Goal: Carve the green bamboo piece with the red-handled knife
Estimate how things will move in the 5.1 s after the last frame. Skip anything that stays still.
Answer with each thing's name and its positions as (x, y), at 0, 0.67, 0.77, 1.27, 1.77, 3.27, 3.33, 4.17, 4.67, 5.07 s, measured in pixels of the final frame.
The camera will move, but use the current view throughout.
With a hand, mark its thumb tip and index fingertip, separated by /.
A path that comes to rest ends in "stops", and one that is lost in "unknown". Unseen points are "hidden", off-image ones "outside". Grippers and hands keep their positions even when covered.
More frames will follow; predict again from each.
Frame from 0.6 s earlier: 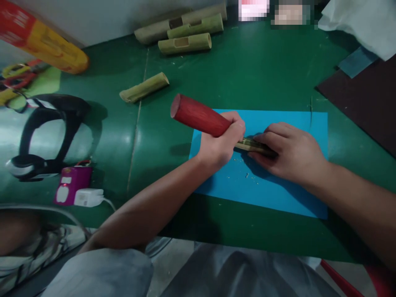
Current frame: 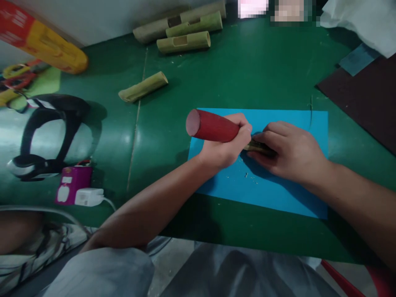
red-handled carving knife: (219, 130) (216, 126) (216, 127) (225, 131) (230, 133) (215, 131) (213, 124) (219, 134) (218, 126) (218, 128)
left hand: (251, 128)/(240, 142) (250, 122)/(240, 139) (249, 123)/(240, 139) (253, 127)/(243, 141) (253, 127)/(243, 140) (253, 128)/(240, 143) (250, 130)/(237, 145) (252, 129)/(242, 143) (249, 119)/(241, 139) (252, 122)/(243, 140)

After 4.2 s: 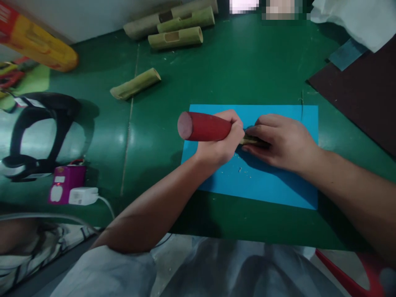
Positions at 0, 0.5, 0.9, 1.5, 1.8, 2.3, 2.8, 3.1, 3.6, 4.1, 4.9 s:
red-handled carving knife: (211, 129) (210, 121) (210, 123) (206, 121) (208, 122) (196, 119) (208, 121) (218, 128) (212, 121) (207, 123) (214, 118)
left hand: (243, 124)/(234, 138) (241, 114)/(233, 134) (243, 116)/(235, 135) (241, 113)/(234, 134) (242, 115)/(233, 135) (239, 118)/(228, 139) (243, 115)/(233, 135) (248, 126)/(233, 143) (244, 114)/(236, 134) (249, 121)/(231, 141) (245, 113)/(236, 132)

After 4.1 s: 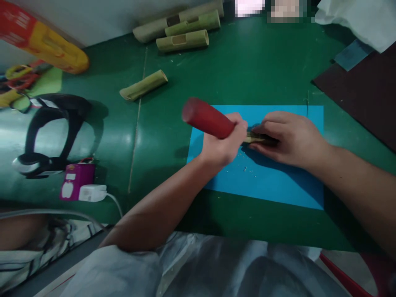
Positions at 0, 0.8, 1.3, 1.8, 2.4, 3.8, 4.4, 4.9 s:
red-handled carving knife: (214, 122) (220, 118) (203, 116) (216, 120) (219, 118) (215, 112) (214, 114) (217, 113)
left hand: (255, 121)/(237, 141) (251, 113)/(242, 132) (243, 114)/(234, 137) (249, 111)/(241, 132) (253, 115)/(241, 132) (253, 111)/(239, 131) (256, 111)/(237, 131) (250, 126)/(236, 141)

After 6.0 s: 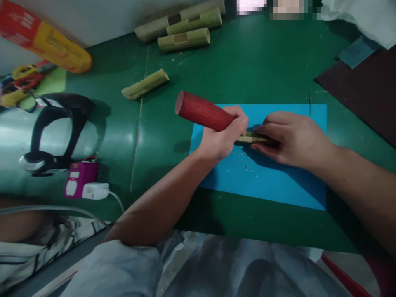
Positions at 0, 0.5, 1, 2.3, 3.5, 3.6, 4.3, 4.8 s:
red-handled carving knife: (210, 116) (215, 123) (212, 115) (218, 118) (195, 117) (192, 117) (203, 128) (203, 107)
thin dark green bamboo piece: (251, 139) (254, 139) (253, 139) (256, 139) (250, 142) (250, 143) (264, 132) (261, 125)
left hand: (250, 120)/(239, 137) (254, 117)/(240, 136) (251, 118)/(240, 135) (256, 127)/(239, 142) (235, 108)/(229, 117) (232, 109)/(227, 119) (228, 120)/(234, 113) (235, 83)/(220, 80)
right hand: (252, 145)/(257, 143) (252, 145)/(257, 144) (253, 145)/(258, 144) (253, 145)/(258, 144) (255, 147)/(256, 137) (255, 148)/(255, 137) (277, 121)/(267, 100) (268, 127)/(265, 95)

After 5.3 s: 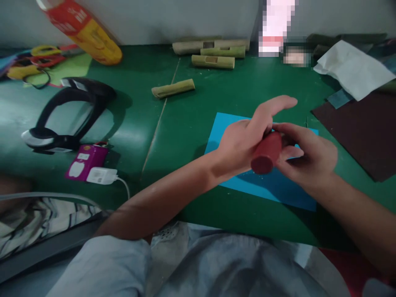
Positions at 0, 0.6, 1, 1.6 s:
red-handled carving knife: (269, 150) (333, 113) (323, 117) (312, 116)
thin dark green bamboo piece: (273, 135) (272, 135) (267, 145) (260, 142)
left hand: (304, 155)/(296, 107) (253, 132)/(251, 128) (250, 146)/(249, 141) unknown
right hand: (270, 148)/(265, 128) (286, 105)/(294, 111) (279, 109)/(278, 120) (274, 112)/(278, 122)

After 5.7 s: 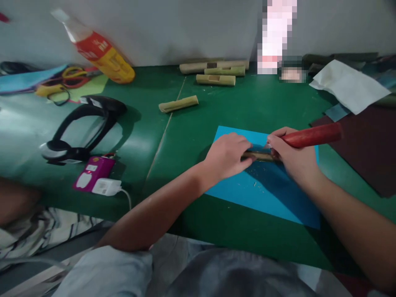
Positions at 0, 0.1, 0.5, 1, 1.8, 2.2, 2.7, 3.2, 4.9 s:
red-handled carving knife: (304, 138) (302, 139) (293, 143) (294, 145) (300, 142) (297, 145) (300, 141) (300, 143) (303, 141)
thin dark green bamboo piece: (260, 156) (261, 161) (262, 162) (260, 161) (262, 161) (260, 162) (261, 161) (260, 159) (268, 163)

